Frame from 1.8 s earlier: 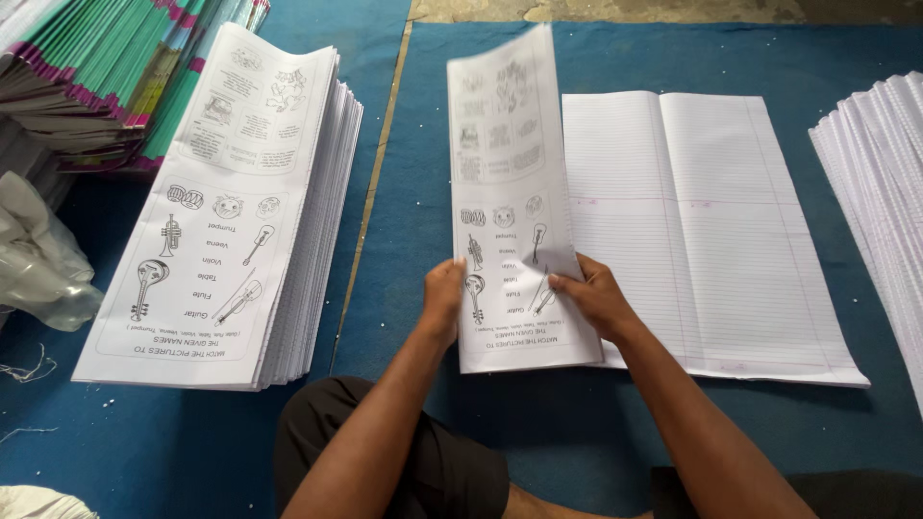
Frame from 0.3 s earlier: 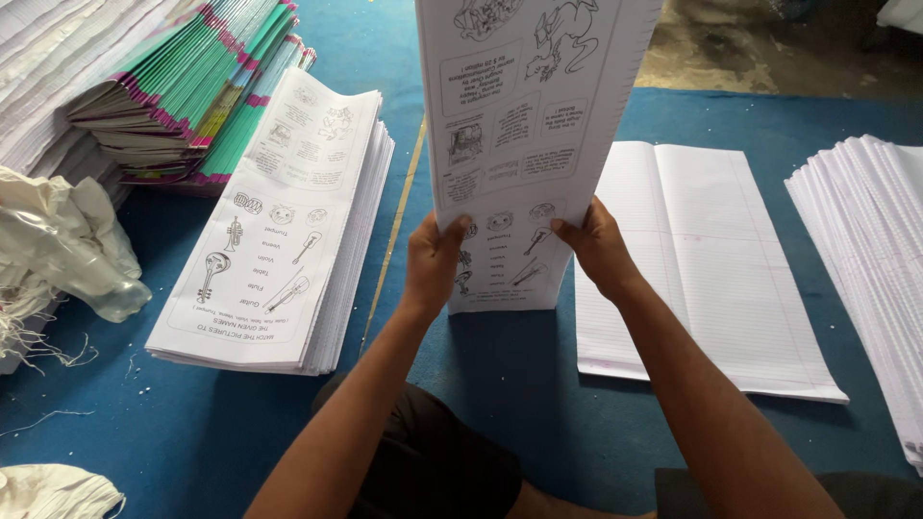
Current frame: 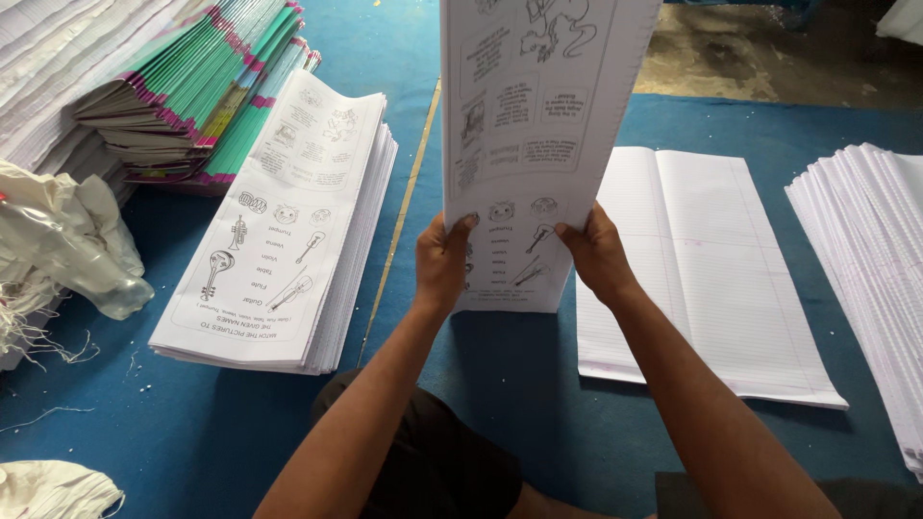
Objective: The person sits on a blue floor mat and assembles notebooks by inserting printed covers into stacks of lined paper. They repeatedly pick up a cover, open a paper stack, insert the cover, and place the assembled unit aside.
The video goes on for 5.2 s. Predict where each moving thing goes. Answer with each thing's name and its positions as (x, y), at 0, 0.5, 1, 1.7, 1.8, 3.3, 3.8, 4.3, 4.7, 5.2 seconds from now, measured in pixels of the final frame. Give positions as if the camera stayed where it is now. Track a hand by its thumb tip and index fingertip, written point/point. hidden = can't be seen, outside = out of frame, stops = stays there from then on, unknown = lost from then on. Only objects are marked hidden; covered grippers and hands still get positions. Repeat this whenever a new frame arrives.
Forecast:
folded booklet with printed instrument pictures: (522, 161) (519, 163) (467, 137) (276, 206) (274, 211) (285, 215) (291, 208) stops
left hand: (472, 218)/(480, 218) (473, 254)/(480, 252) (411, 205)/(410, 211) (231, 248)/(223, 245) (227, 254)/(218, 250) (247, 271)/(231, 266) (426, 224)/(401, 193) (600, 295)/(591, 281) (695, 286)/(688, 283) outside
right hand: (560, 225)/(555, 206) (554, 251)/(549, 235) (502, 241)/(500, 232) (322, 273)/(328, 263) (321, 279)/(329, 270) (311, 297)/(365, 253) (422, 266)/(456, 242) (588, 305)/(606, 276) (675, 291)/(695, 265) outside

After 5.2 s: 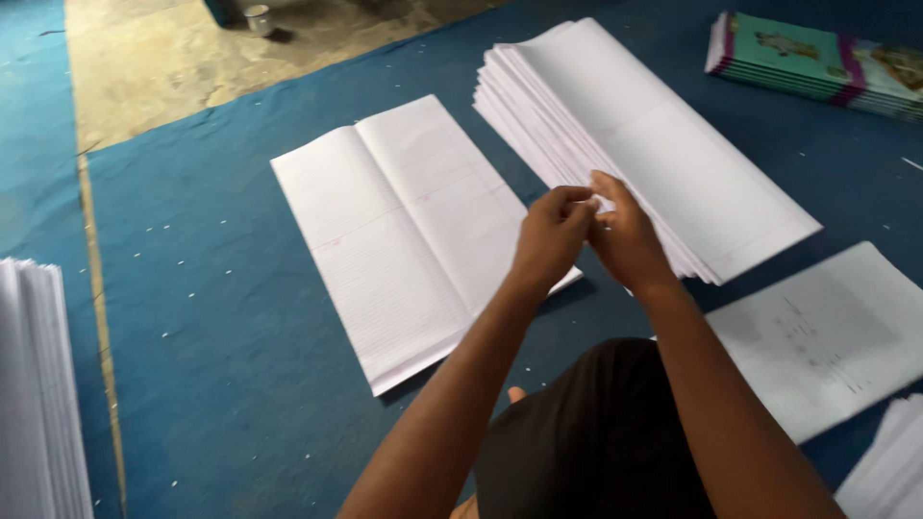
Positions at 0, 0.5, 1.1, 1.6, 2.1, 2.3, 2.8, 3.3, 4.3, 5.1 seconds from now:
bundle of white index sheets: (800, 346) (800, 346) (818, 350) (862, 340) (892, 317) (877, 285) (665, 200) (395, 214) (253, 330) (258, 300)
left hand: (592, 202)/(588, 196) (748, 313)/(728, 303) (747, 356)/(711, 335) (753, 340)/(710, 321) (784, 279)/(758, 290) (753, 263)/(745, 234) (566, 170)/(564, 138) (325, 219)/(326, 157) (208, 373)/(194, 322) (237, 366)/(231, 352)
right hand: (577, 209)/(597, 173) (777, 314)/(818, 316) (789, 397)/(796, 409) (902, 344)/outside outside outside (737, 119)/(764, 47) (437, 136)/(439, 85) (300, 303)/(301, 274) (307, 294)/(315, 256)

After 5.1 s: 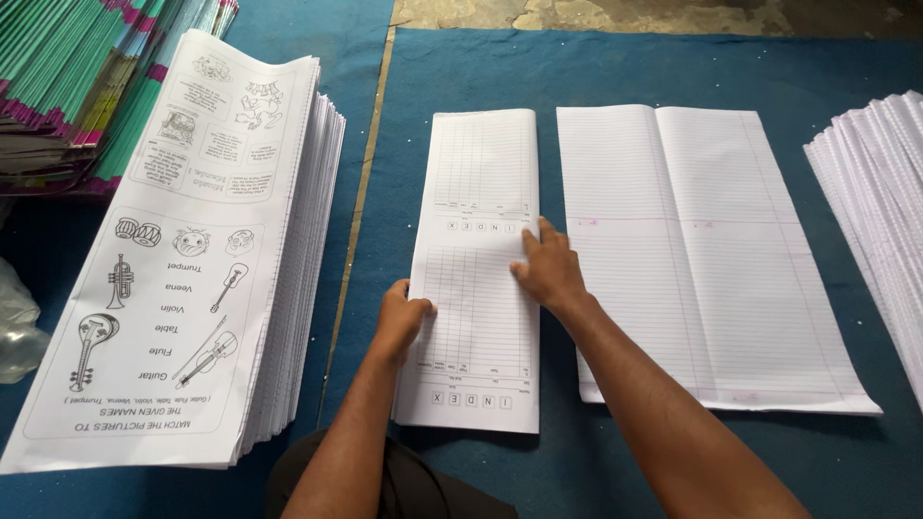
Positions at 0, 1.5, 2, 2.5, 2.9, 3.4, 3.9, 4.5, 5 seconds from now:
bundle of white index sheets: (476, 252) (478, 246) (475, 246) (476, 242) (477, 238) (473, 238) (473, 241) (469, 239) (462, 235)
left hand: (432, 305)/(426, 286) (436, 293)/(425, 281) (433, 294)/(422, 286) (440, 290)/(425, 277) (434, 283)/(422, 269) (433, 285)/(423, 271) (428, 286)/(421, 278) (416, 306)/(407, 292) (401, 284)/(405, 295)
right hand: (513, 264)/(533, 229) (490, 149)/(526, 129) (483, 148)/(522, 123) (486, 190)/(529, 160) (481, 245)/(526, 205) (478, 305)/(512, 259) (506, 365)/(517, 329) (517, 415)/(514, 358) (514, 393)/(508, 355)

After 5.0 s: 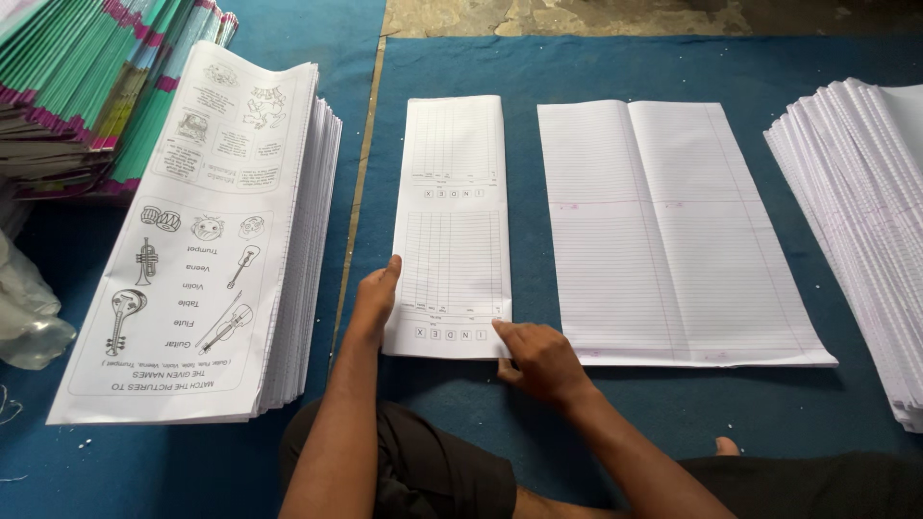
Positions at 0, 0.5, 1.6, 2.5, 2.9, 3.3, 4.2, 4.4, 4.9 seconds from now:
open bundle of lined sheets: (656, 222) (656, 222) (656, 222) (656, 222) (656, 222) (648, 217) (641, 213) (641, 213) (635, 210)
left hand: (398, 260)/(402, 274) (393, 255)/(406, 269) (367, 271)/(362, 260) (399, 293)/(373, 267) (514, 335)/(514, 297) (504, 323)/(503, 309) (487, 298)/(499, 288) (479, 295)/(491, 286) (503, 325)/(511, 305)
right hand: (504, 354)/(497, 320) (477, 349)/(470, 323) (533, 304)/(538, 305) (518, 331)/(526, 335) (516, 322)/(521, 331) (554, 331)/(560, 325) (637, 296)/(642, 301) (674, 293)/(676, 293) (686, 289)/(687, 287)

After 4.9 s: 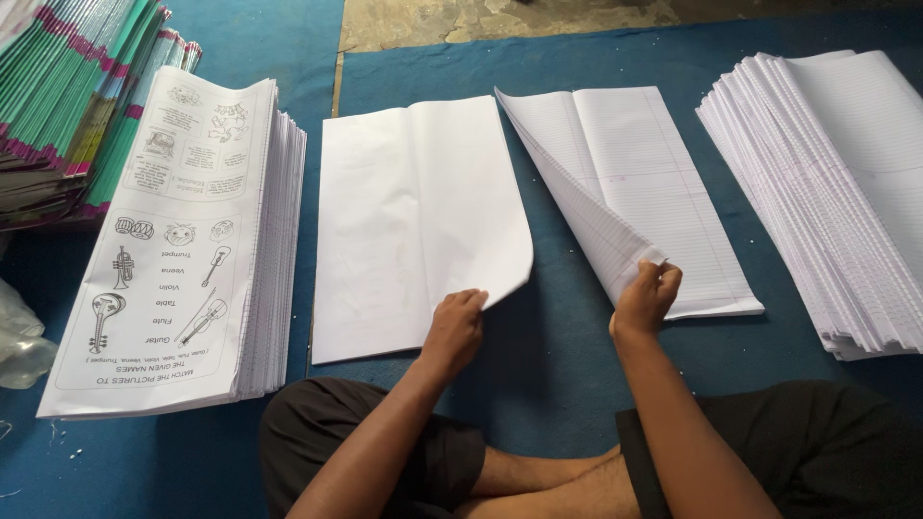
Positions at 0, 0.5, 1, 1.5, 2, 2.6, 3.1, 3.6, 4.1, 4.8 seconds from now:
open bundle of lined sheets: (603, 196) (602, 196) (599, 198) (595, 199) (588, 201) (586, 206) (581, 205) (582, 198) stops
left hand: (477, 311)/(484, 291) (490, 328)/(504, 302) (496, 331)/(507, 304) (499, 340)/(507, 310) (510, 293)/(505, 298) (516, 302)/(512, 304) (515, 304)/(513, 303) (507, 305)/(505, 301) stops
right hand: (645, 261)/(648, 260) (604, 262)/(606, 266) (543, 309)/(541, 297) (533, 322)/(532, 312) (533, 323)/(543, 312) (663, 321)/(693, 320) (663, 312)/(712, 308) (516, 330)/(535, 324) (505, 322)/(529, 323) (535, 313)/(544, 315)

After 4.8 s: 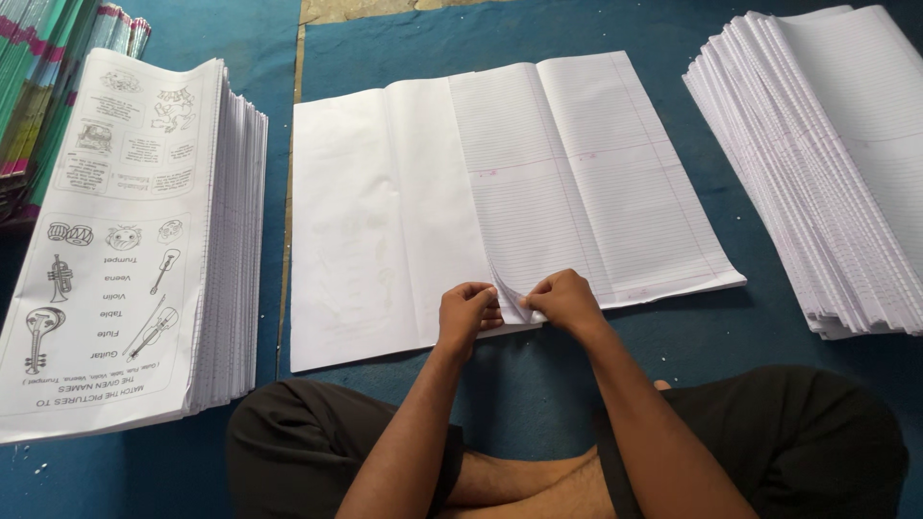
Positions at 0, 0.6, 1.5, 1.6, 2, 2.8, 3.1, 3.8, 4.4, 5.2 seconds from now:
open bundle of lined sheets: (573, 177) (569, 179) (570, 182) (568, 182) (572, 180) (569, 181) (571, 181) (567, 184) (567, 181) (529, 195)
folded section of lined paper: (868, 138) (868, 138) (868, 138) (868, 138) (868, 138) (904, 138) (902, 138) (888, 159) (882, 137) (652, 137)
left hand: (492, 289)/(495, 291) (501, 287)/(497, 288) (508, 293)/(496, 306) stops
right hand: (522, 302)/(531, 303) (526, 300)/(533, 304) (719, 200)/(736, 195) (771, 194)/(801, 176) (818, 229)/(901, 229) (860, 215)/(886, 221) (871, 204)/(885, 222) (828, 232)/(864, 214) (802, 138)/(830, 108) (679, 168)/(684, 155)

